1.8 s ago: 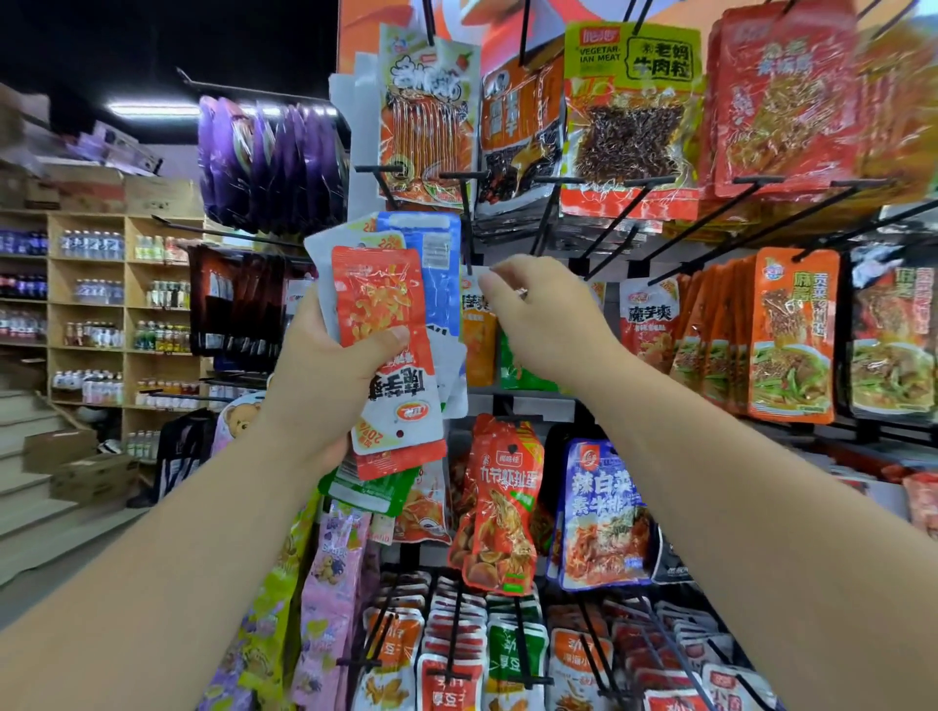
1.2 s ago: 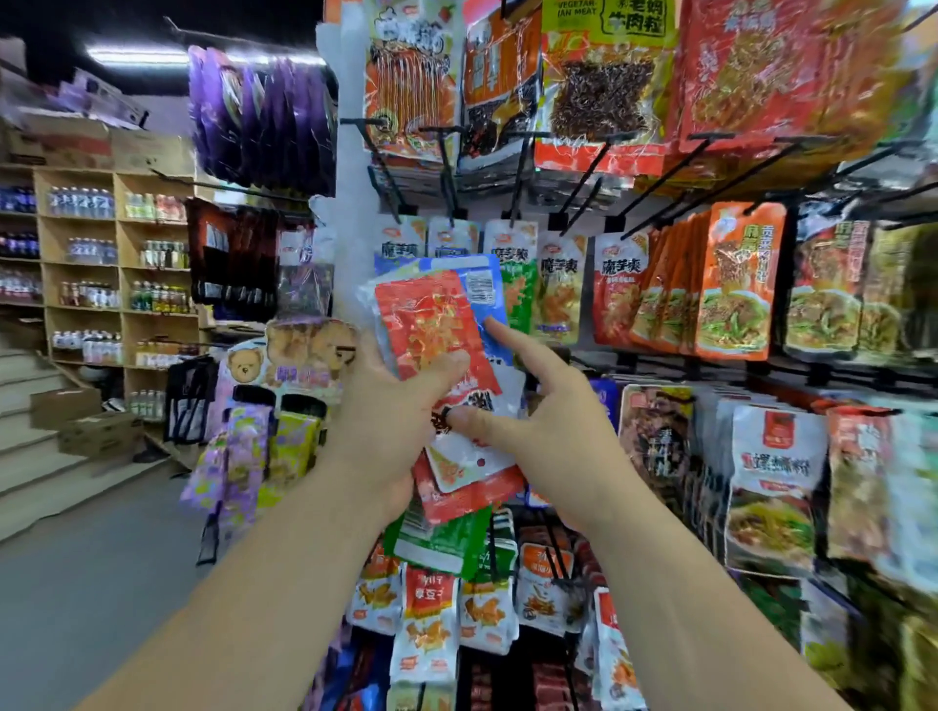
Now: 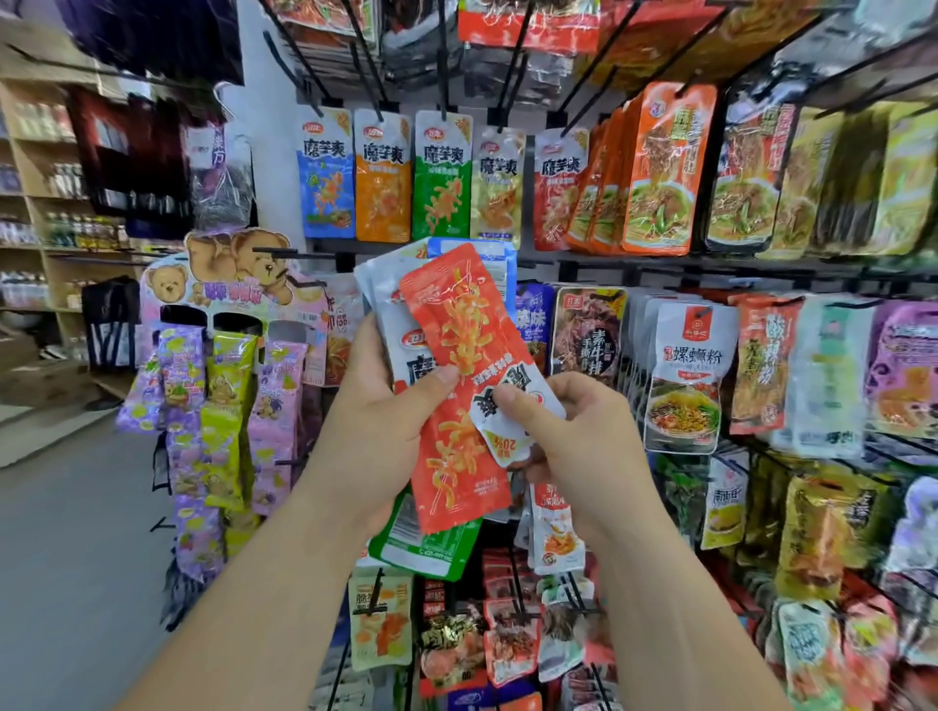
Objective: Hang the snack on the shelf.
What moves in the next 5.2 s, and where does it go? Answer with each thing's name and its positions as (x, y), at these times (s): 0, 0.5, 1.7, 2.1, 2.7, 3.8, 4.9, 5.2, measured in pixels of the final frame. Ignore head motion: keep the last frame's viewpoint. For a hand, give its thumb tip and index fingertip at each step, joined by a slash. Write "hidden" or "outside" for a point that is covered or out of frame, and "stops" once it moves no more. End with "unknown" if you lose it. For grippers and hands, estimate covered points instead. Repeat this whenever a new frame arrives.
red konjac snack packet: (481, 355) (594, 297) (611, 149) (603, 163) (573, 159) (550, 178) (555, 160) (555, 160)
red konjac snack packet: (447, 440) (419, 365) (433, 251) (433, 231) (435, 231) (436, 236) (443, 272) (418, 304)
green konjac snack packet: (425, 540) (404, 476) (411, 338) (412, 320) (411, 322) (406, 328) (431, 375) (415, 419)
blue konjac snack packet: (494, 276) (452, 253) (478, 155) (486, 131) (486, 141) (490, 154) (468, 150) (427, 175)
bunch of konjac snack packets: (407, 359) (395, 305) (423, 198) (427, 186) (430, 191) (431, 200) (419, 222) (375, 255)
left hand: (445, 362)/(430, 308) (415, 308)/(400, 255) (438, 196)/(429, 149) (440, 175)/(437, 120) (446, 179)/(443, 128) (448, 182)/(445, 133) (444, 218)/(424, 156) (420, 258)/(384, 200)
right hand: (499, 383)/(516, 404) (614, 306)/(648, 315) (631, 79)/(664, 94) (622, 78)/(625, 113) (581, 174)/(586, 90) (543, 208)/(547, 136) (449, 155)/(482, 119) (438, 230)/(456, 187)

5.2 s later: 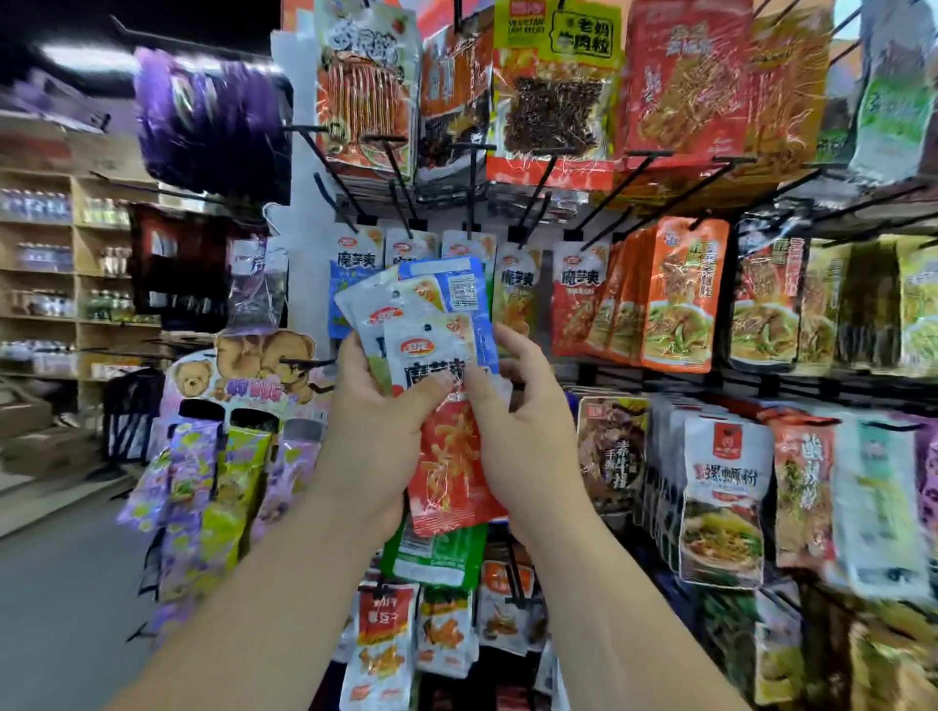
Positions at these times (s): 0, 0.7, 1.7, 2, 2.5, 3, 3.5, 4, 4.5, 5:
red konjac snack packet: (444, 425) (496, 411) (623, 266) (629, 264) (625, 268) (627, 278) (594, 282) (576, 288) (581, 292) (581, 299)
yellow konjac snack packet: (384, 334) (432, 363) (459, 302) (460, 310) stops
green konjac snack packet: (435, 553) (453, 527) (456, 414) (454, 420) (453, 424) stops
blue konjac snack packet: (459, 301) (483, 278) (501, 252) (506, 258) (509, 261) (508, 264) stops
bunch of konjac snack packets: (403, 374) (418, 368) (447, 299) stops
left hand: (447, 378)/(415, 322) (456, 347)/(435, 302) (463, 277)/(457, 240) (462, 286)/(456, 252) (463, 289)/(462, 249) (463, 288)/(457, 247) (461, 289)/(453, 246) (465, 290)/(461, 251) (465, 288)/(459, 243) (464, 289)/(456, 243)
right hand: (468, 356)/(486, 313) (497, 385)/(518, 343) (652, 217)/(643, 231) (661, 218)/(671, 241) (649, 202)/(672, 252) (644, 201)/(661, 249) (614, 314)/(617, 251) (569, 317)/(572, 255) (571, 308)/(574, 238) (586, 349)/(592, 309)

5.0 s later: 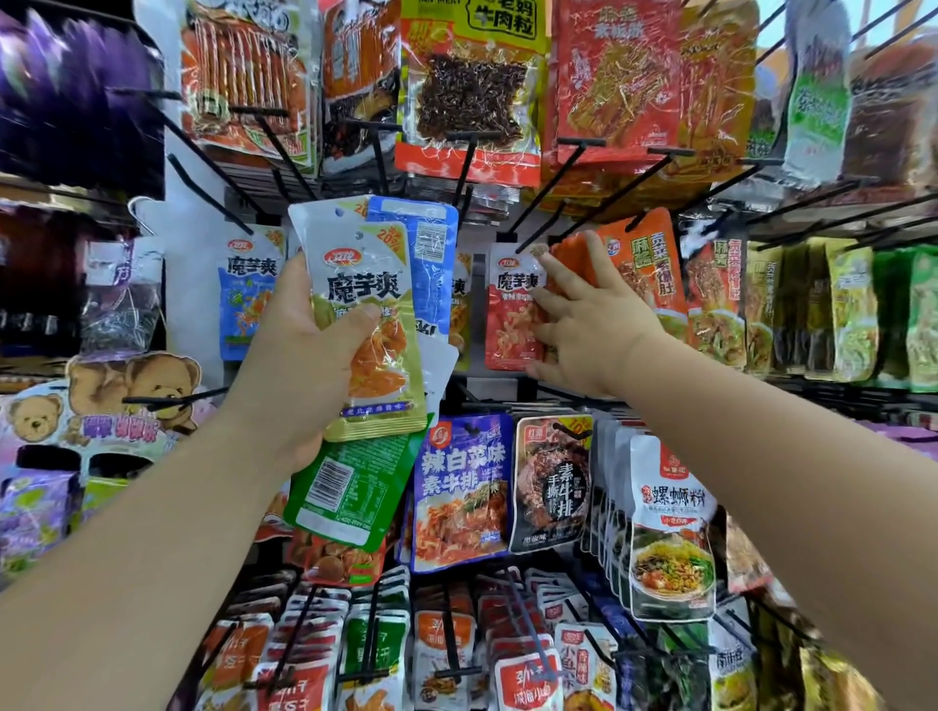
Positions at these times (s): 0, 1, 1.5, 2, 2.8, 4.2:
red konjac snack packet: (514, 308) (490, 320) stops
yellow konjac snack packet: (369, 331) (319, 421) (182, 599) outside outside (476, 270)
yellow konjac snack packet: hidden hidden hidden hidden (202, 661) (279, 354)
green konjac snack packet: (359, 476) (324, 615) outside outside hidden (337, 392)
blue konjac snack packet: (424, 276) (378, 340) (227, 467) (292, 541) (274, 521) (322, 245)
bunch of konjac snack packets: (358, 315) (295, 405) (147, 585) (156, 691) (167, 669) (258, 313)
left hand: (370, 300)/(358, 244) (323, 354)/(266, 294) (184, 537)/(100, 452) (253, 689)/(165, 553) (244, 664)/(215, 582) (288, 318)/(261, 263)
right hand: (522, 363)/(527, 318) (422, 339)/(434, 297) (323, 614)/(306, 561) (247, 669)/(303, 603) (290, 638)/(322, 627) (496, 183)/(519, 224)

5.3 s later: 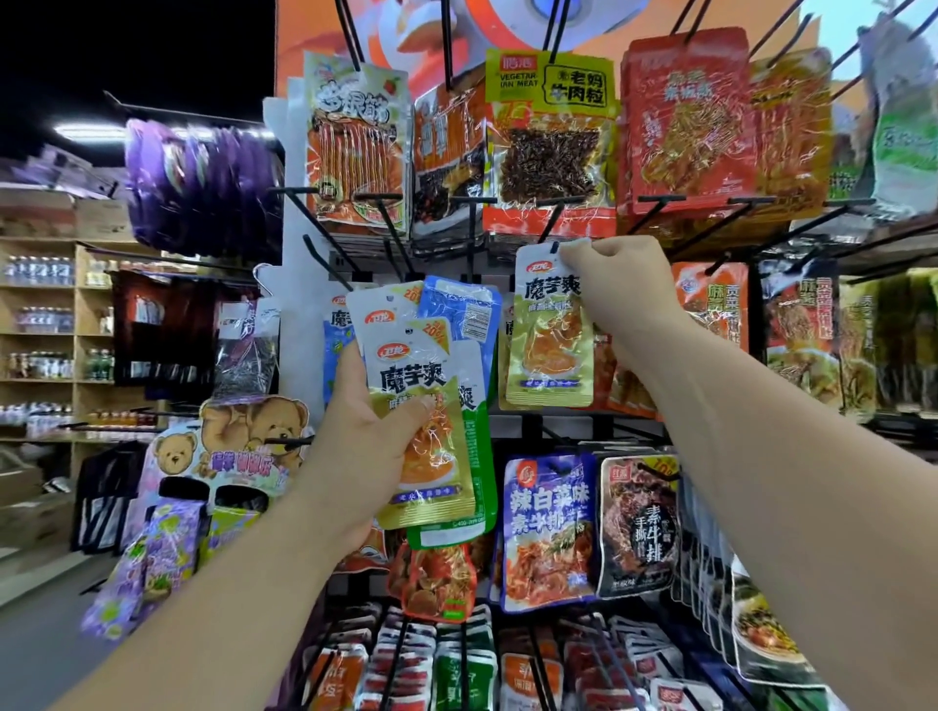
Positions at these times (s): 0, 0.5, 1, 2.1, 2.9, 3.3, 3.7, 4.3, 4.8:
yellow konjac snack packet: (551, 325) (533, 338) (523, 343) (525, 357) (525, 357) (525, 357) (525, 357) (525, 357) hidden
yellow konjac snack packet: (418, 422) (422, 422) (422, 420) (402, 455) (470, 476) (573, 354) (562, 327) stops
green konjac snack packet: (469, 447) (474, 448) (472, 448) (453, 506) (430, 551) (428, 458) (454, 444) (457, 450) (460, 453)
blue konjac snack packet: (459, 323) (463, 326) (461, 326) (410, 342) (438, 363) (423, 336) (462, 322) (466, 328) (470, 331)
bunch of konjac snack packets: (402, 381) (404, 384) (403, 383) (341, 409) (374, 426) (363, 370) (397, 353) (404, 357) (404, 359)
left hand: (430, 391)/(393, 328) (430, 390)/(406, 336) (427, 390)/(409, 343) (397, 419)/(338, 350) (405, 444)/(367, 378) (391, 388)/(370, 344) (430, 373)/(387, 323) (429, 388)/(394, 332) (430, 390)/(391, 332)
right hand: (568, 254)/(609, 275) (549, 290)/(579, 269) (505, 361)/(506, 297) (418, 427)/(446, 388) (444, 452)/(464, 444) (578, 329)/(575, 316) (567, 259)/(606, 297) (560, 230)/(602, 284) (566, 247)/(598, 293)

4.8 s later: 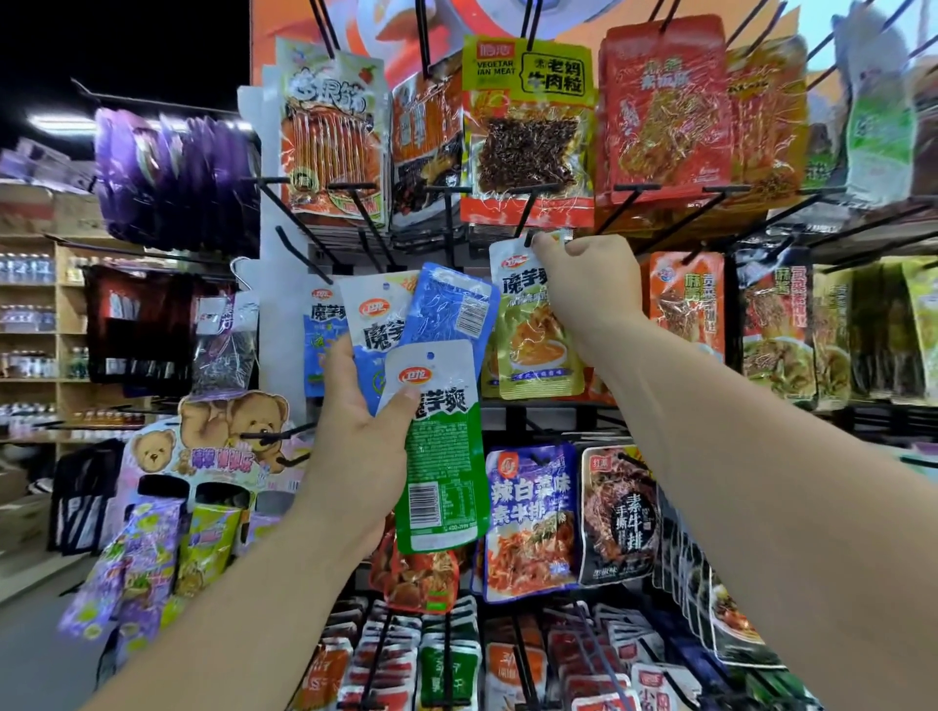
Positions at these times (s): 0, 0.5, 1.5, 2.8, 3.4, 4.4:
yellow konjac snack packet: (536, 315) (515, 329) (498, 342) (465, 360) stops
green konjac snack packet: (438, 446) (436, 446) (433, 441) (436, 477) (543, 360) (470, 311)
blue konjac snack packet: (447, 323) (443, 321) (428, 322) (376, 402) (324, 336) (331, 353)
bunch of konjac snack packets: (381, 352) (377, 354) (364, 356) (310, 413) (259, 325) (264, 335)
left hand: (407, 383)/(368, 325) (407, 383)/(379, 327) (394, 383)/(369, 329) (344, 431)/(320, 376) (289, 341)/(260, 292) (292, 355)/(277, 308)
right hand: (543, 237)/(575, 283) (506, 341)/(512, 280) (500, 286)/(497, 289) (420, 444)/(425, 433) (503, 255)/(494, 280) (464, 233)/(465, 237)

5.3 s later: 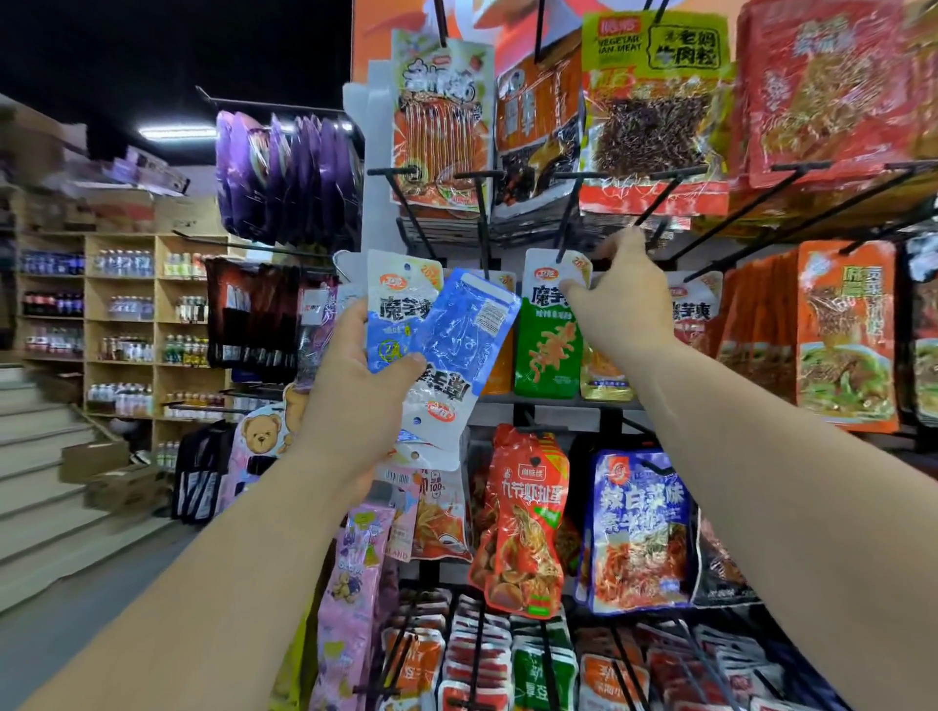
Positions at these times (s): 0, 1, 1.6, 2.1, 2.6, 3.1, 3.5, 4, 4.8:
blue konjac snack packet: (453, 359) (459, 368) (465, 394) (448, 695) outside outside (397, 662) (379, 482) (410, 293)
bunch of konjac snack packets: (397, 337) (410, 337) (387, 385) (361, 693) outside outside (312, 678) (294, 449) (269, 398)
left hand: (417, 351)/(408, 298) (426, 355)/(422, 310) (416, 407)/(397, 347) (364, 671)/(372, 604) outside outside (328, 648)/(336, 592) (299, 433)/(277, 376) (263, 378)/(234, 330)
right hand: (565, 273)/(602, 252) (522, 359)/(535, 293) (503, 345)/(496, 361) (450, 660)/(455, 628) outside outside/(490, 655) (391, 611)/(405, 592) (367, 432)/(373, 404) (419, 224)/(435, 247)

